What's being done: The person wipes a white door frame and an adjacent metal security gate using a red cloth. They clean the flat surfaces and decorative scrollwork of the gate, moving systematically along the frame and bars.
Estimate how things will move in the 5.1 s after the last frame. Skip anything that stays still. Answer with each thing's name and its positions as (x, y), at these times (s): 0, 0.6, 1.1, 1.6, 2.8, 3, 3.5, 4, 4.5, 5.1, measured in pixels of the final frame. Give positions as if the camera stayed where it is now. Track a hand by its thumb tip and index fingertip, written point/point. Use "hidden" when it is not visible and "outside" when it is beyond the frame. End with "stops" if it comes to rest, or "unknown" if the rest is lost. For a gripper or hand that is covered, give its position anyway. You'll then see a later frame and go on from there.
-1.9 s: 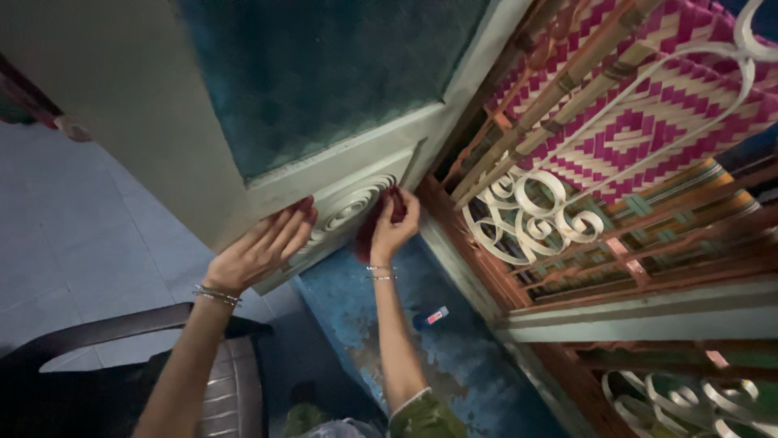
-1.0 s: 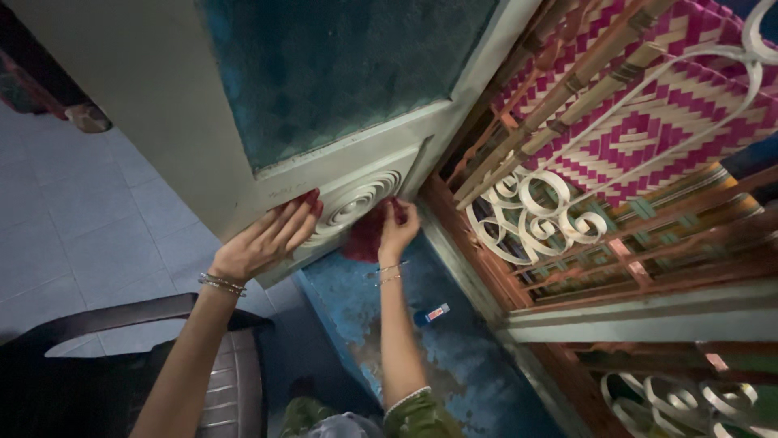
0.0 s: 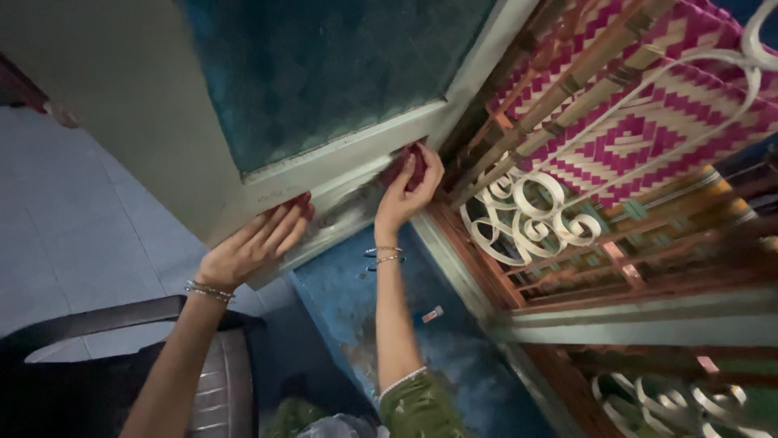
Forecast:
red cloth: (405, 168) (380, 220) (444, 134) (403, 187) (436, 142) (442, 136) (405, 149) (480, 42) outside outside
left hand: (286, 231)/(306, 209) (289, 233)/(310, 211) (282, 242)/(300, 213) (280, 234)/(298, 211) (282, 237)/(298, 210) (292, 253)/(310, 230) (383, 135)/(412, 89) (377, 130)/(408, 87) (383, 130)/(415, 90) outside
right hand: (412, 161)/(419, 151) (395, 207)/(400, 201) (437, 132)/(461, 121) (417, 180)/(424, 172) (437, 144)/(451, 138) (434, 124)/(459, 119) (378, 151)/(410, 133) (467, 43)/(503, 22) outside outside

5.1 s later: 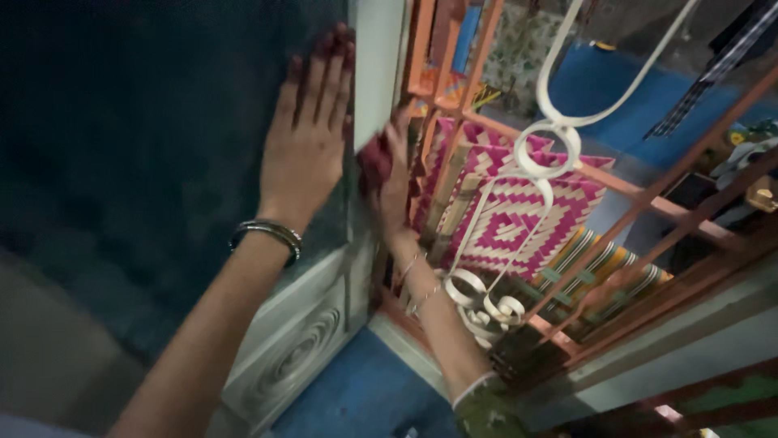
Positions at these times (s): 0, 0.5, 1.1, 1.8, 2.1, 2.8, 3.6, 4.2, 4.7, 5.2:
red cloth: (376, 164) (372, 183) (386, 22) outside hidden hidden (412, 168) (485, 289) (539, 391) (595, 391)
left hand: (350, 120)/(343, 57) (342, 117)/(349, 46) (347, 117)/(347, 56) outside outside outside (373, 14)/outside (462, 279)/(449, 222) (534, 405)/(528, 381) (540, 344)/(542, 334)
right hand: (370, 159)/(389, 128) (359, 186)/(387, 147) (375, 48)/outside outside outside outside (413, 170)/(429, 138) (522, 285)/(521, 257) (548, 410)/(573, 384) (580, 395)/(626, 390)

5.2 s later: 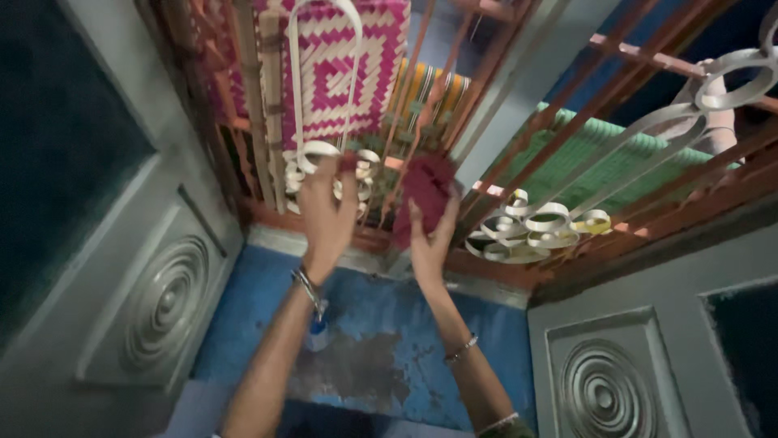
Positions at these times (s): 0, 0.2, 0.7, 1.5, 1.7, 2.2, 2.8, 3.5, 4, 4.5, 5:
red cloth: (425, 192) (425, 136) (424, 126) (414, 133) (410, 148) (414, 100) outside outside outside outside outside
left hand: (351, 167)/(355, 158) (355, 104)/(335, 73) (357, 110)/(346, 72) (349, 109)/(334, 76) (351, 107)/(340, 77) (353, 108)/(342, 76) outside outside outside outside outside
right hand: (414, 201)/(448, 179) (410, 163)/(450, 144) (401, 138)/(440, 118) (399, 155)/(423, 134) (405, 168)/(441, 124) (415, 121)/(451, 60) outside outside outside outside outside

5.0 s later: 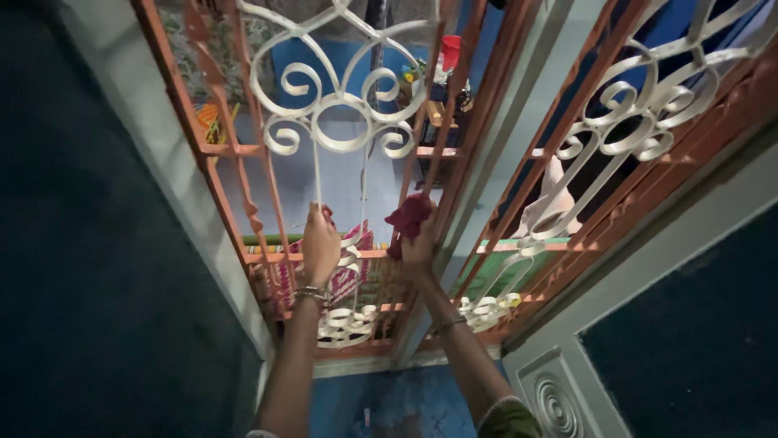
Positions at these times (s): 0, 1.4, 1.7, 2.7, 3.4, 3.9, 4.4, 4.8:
red cloth: (411, 219) outside outside outside outside outside outside outside
left hand: (327, 217)/(318, 203) (375, 33)/outside (374, 30)/outside (379, 31)/outside (381, 29)/outside (377, 29)/outside (379, 34)/outside (376, 38)/outside
right hand: (404, 230)/(419, 207) outside outside outside outside outside (433, 17)/outside outside

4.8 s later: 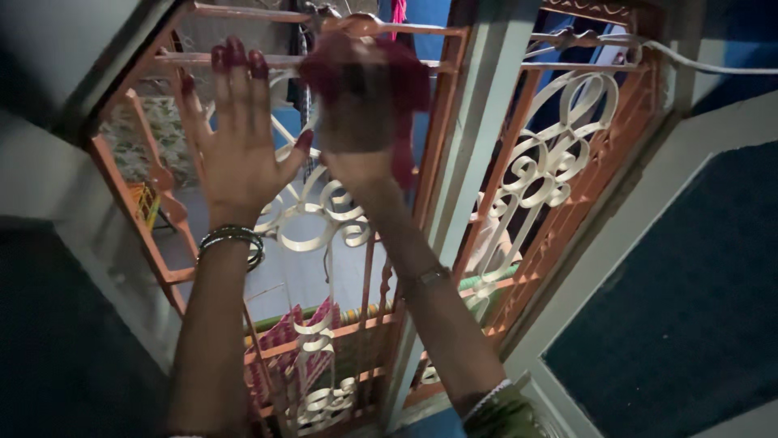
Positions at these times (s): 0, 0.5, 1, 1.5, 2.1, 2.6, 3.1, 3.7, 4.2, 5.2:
red cloth: (377, 75) (374, 83) (376, 75) (317, 67) (305, 44) (466, 23) outside outside (251, 4) (216, 58)
left hand: (309, 136)/(250, 60) (307, 134)/(246, 58) (300, 137)/(240, 60) (287, 132)/(227, 61) (269, 147)/(203, 82) (263, 139)/(193, 75) (268, 147)/(198, 82) (268, 146)/(201, 84) (274, 151)/(209, 96) (284, 166)/(212, 111)
right hand: (330, 90)/(323, 55) (338, 96)/(343, 56) (339, 100)/(345, 51) (281, 97)/(295, 33) (257, 73)/outside (463, 17)/outside (252, 4)/outside outside (245, 2)/outside (215, 97)/(206, 42)

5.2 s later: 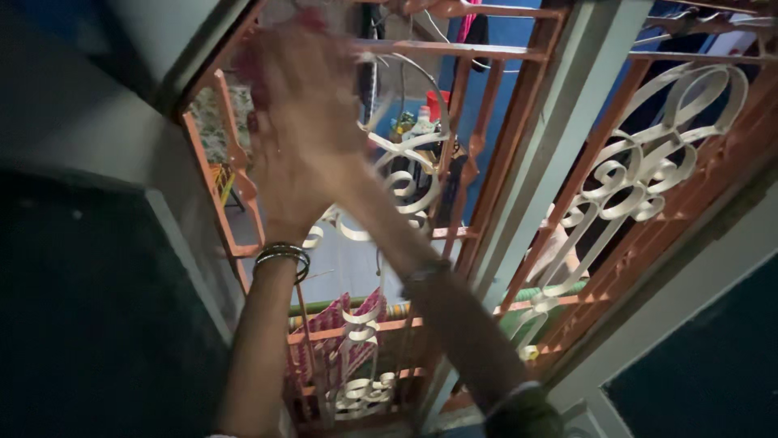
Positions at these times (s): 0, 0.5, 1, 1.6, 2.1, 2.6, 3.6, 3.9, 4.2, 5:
red cloth: (292, 51) (327, 51) (407, 52) (434, 62) (476, 91) (469, 128) (458, 226) (502, 141) (447, 106) (449, 112)
left hand: (345, 158)/(284, 101) (340, 162)/(284, 103) (351, 151)/(296, 97) (348, 156)/(298, 104) (349, 159)/(301, 107) (351, 159)/(315, 108) (396, 196)/(382, 143) (393, 196)/(377, 144) (392, 195)/(375, 146) (391, 196)/(371, 147)
right hand: (288, 88)/(283, 36) (314, 82)/(319, 32) (384, 90)/(389, 46) (418, 73)/(440, 38) (482, 100)/(504, 58) (465, 153)/(491, 103) (458, 261)/(475, 212) (488, 187)/(506, 143) (427, 152)/(447, 106) (428, 146)/(443, 122)

